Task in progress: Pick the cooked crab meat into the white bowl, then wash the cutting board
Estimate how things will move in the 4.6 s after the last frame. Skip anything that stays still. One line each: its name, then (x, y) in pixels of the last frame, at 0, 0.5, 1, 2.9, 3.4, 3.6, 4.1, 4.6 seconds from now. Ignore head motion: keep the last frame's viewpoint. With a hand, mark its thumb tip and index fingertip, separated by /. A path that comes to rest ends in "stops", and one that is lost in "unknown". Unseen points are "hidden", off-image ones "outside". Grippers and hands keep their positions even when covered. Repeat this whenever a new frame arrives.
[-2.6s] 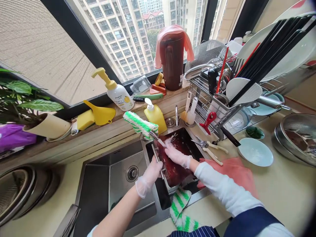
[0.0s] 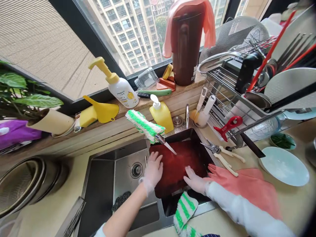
dark red cutting board: (177, 166) (176, 167) (176, 167) (176, 167) (174, 166) (176, 170) (164, 187) (171, 183)
left hand: (163, 163)/(164, 156) (156, 146)/(160, 145) (154, 148)/(158, 141) (138, 208)/(140, 194) (153, 179)/(151, 182) (158, 178)/(156, 183) (163, 190)/(160, 201) (173, 186)/(168, 194)
right hand: (183, 177)/(185, 168) (167, 199)/(160, 182) (191, 197)/(188, 181) unknown

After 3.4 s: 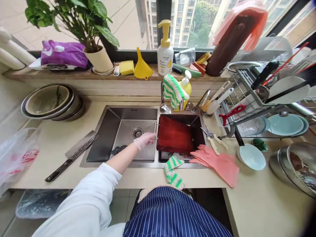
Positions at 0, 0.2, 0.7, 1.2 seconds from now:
left hand: (160, 134)/(156, 136) (166, 133)/(162, 137) (178, 130)/(173, 136) (187, 128)/(179, 134)

